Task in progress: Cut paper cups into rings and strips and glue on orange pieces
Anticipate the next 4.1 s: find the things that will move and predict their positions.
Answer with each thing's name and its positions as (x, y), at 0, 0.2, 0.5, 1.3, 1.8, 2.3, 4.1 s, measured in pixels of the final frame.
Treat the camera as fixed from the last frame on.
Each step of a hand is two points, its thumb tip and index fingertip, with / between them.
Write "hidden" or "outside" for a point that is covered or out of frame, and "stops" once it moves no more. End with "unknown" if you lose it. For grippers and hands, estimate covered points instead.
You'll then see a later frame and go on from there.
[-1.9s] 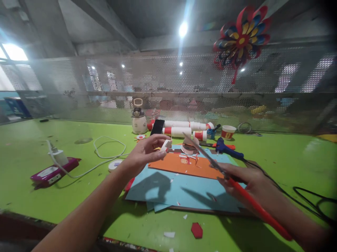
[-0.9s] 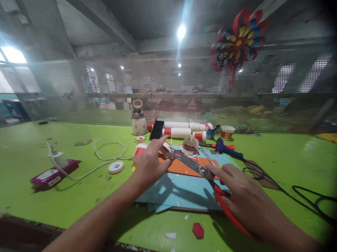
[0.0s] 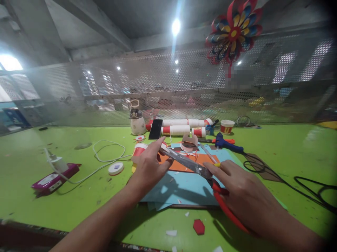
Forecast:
large scissors with red and yellow handles: (208, 176) (208, 176) (209, 176) (208, 177) (210, 177) (212, 177) (227, 184)
left hand: (166, 158)/(165, 138) (169, 156)/(165, 137) (170, 157)/(165, 136) (170, 157)/(166, 137) (170, 157)/(166, 138) (172, 160)/(169, 140) (166, 163)/(173, 142)
right hand: (220, 181)/(204, 167) (218, 180)/(205, 172) (217, 182)/(210, 181) (220, 183)/(205, 170) (223, 182)/(209, 175) (225, 181)/(211, 177) (226, 197)/(213, 191)

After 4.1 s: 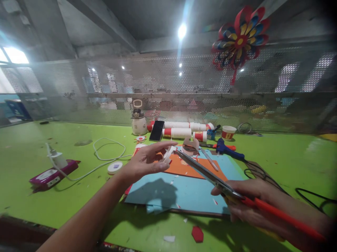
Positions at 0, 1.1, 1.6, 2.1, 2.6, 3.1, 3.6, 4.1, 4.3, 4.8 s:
large scissors with red and yellow handles: (229, 191) hidden hidden (228, 194) (214, 185) (215, 190) stops
paper cup base with red hexagon: (167, 155) (164, 158) (164, 159) (163, 155) (168, 160) (177, 171) (185, 187) (178, 163) (177, 162) (184, 170)
left hand: (169, 166)/(176, 145) (168, 170)/(177, 150) (165, 173)/(177, 155) (166, 166)/(172, 151) (168, 172)/(176, 155) (182, 183)/(185, 170) (183, 199)/(196, 183) (172, 153)/(185, 159) (173, 151)/(187, 155) (181, 160)/(195, 157)

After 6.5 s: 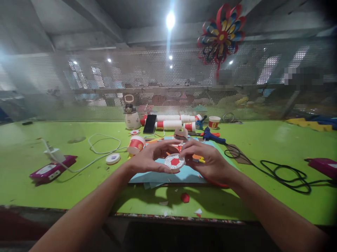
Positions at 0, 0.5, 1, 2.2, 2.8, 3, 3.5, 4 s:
paper cup base with red hexagon: (175, 162) (165, 150) (156, 150) (101, 159) (114, 155) (118, 151) (117, 148) (120, 158)
paper cup base with purple mark: (113, 158) (113, 158) (113, 158) (113, 158) (116, 158) (121, 154) (118, 136) (114, 131)
left hand: (172, 174)/(182, 143) (172, 152)/(172, 147) (162, 153)/(164, 143) (106, 161)/(103, 149) (120, 159)/(119, 151) (124, 155)/(122, 147) (122, 136)/(116, 129) (120, 132)/(111, 124)
right hand: (185, 160)/(180, 159) (180, 153)/(192, 164) (180, 152)/(182, 154) (180, 155)/(182, 158) (179, 159)/(182, 160) (179, 161)/(181, 162) (179, 162)/(181, 162) (180, 158)/(182, 159)

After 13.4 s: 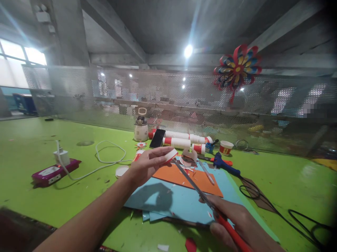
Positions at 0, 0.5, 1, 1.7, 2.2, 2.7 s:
right hand: (207, 224)/(193, 199) (207, 226)/(192, 201) (206, 224)/(192, 199) (207, 226)/(192, 201) (205, 223)/(194, 201) (205, 222)/(195, 210)

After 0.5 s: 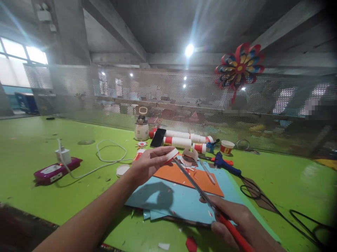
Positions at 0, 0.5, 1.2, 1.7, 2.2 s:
right hand: (208, 225)/(193, 200) (207, 223)/(193, 199) (208, 225)/(193, 200) (205, 222)/(194, 200) (206, 221)/(196, 209)

